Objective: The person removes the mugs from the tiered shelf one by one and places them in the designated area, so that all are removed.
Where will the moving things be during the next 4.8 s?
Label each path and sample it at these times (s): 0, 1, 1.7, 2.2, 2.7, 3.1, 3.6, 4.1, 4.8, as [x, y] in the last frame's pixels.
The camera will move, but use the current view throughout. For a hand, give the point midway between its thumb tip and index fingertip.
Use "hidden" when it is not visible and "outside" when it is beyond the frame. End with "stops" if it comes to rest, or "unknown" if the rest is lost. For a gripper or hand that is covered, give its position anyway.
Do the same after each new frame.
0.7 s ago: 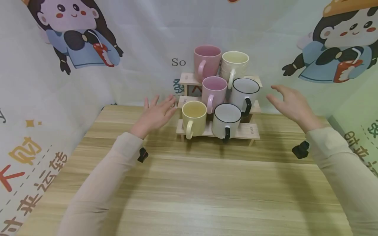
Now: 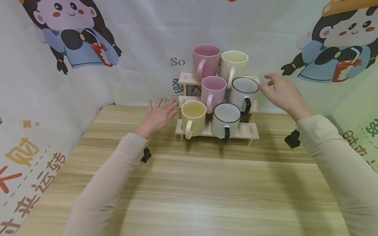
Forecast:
cream textured mug: [233, 67] [233, 67] [233, 67] [233, 67] [232, 63] [231, 63] [233, 58] [245, 54] [267, 57]
right hand: [252, 82] [240, 78] [232, 76] [223, 75] [224, 79] [225, 75] [229, 70] [241, 67] [263, 72]

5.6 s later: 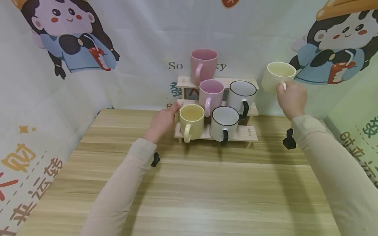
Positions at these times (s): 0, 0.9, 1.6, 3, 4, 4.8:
cream textured mug: [278, 77] [266, 106] [264, 111] stops
right hand: [272, 92] [262, 116] [260, 121] [264, 112] [246, 89] [225, 78]

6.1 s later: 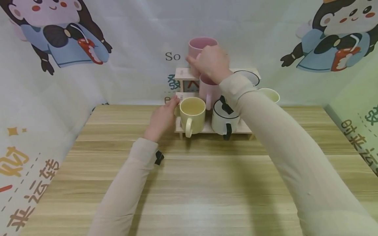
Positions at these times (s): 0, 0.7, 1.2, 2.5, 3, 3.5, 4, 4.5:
dusty pink mug: [201, 54] [198, 55] [199, 48] [264, 47] [289, 58] [299, 74] [301, 86] [294, 99]
right hand: [190, 69] [194, 66] [199, 59] [261, 60] [284, 70] [291, 85] [293, 94] [288, 106]

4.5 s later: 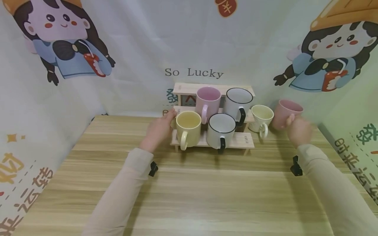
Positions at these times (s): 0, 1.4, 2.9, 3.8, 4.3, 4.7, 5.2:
white mug with black rim and handle: [237, 104] [237, 104] [237, 104] [238, 104] [246, 108] [264, 113] [286, 123]
right hand: [282, 121] [280, 121] [243, 113] [234, 114] [244, 116] [263, 122] [282, 132]

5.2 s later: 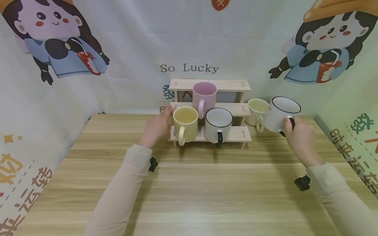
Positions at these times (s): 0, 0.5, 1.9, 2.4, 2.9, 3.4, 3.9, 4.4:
white mug with black rim and handle: [281, 114] [280, 124] [267, 127] stops
right hand: [279, 125] [278, 132] [263, 134] [264, 133] [258, 126] [241, 115] [221, 107] [208, 104]

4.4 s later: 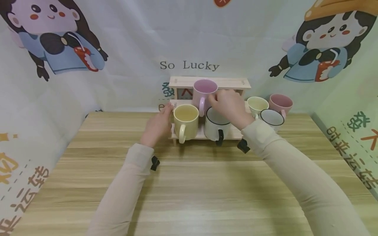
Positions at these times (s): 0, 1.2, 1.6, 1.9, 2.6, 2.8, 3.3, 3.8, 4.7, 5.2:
lilac pink mug: [204, 95] [204, 94] [203, 92] [204, 91] [225, 87] [234, 90] [263, 96] [291, 106] [302, 123] [295, 129]
right hand: [209, 102] [198, 106] [200, 102] [203, 99] [224, 99] [232, 101] [260, 109] [287, 119] [295, 131] [290, 134]

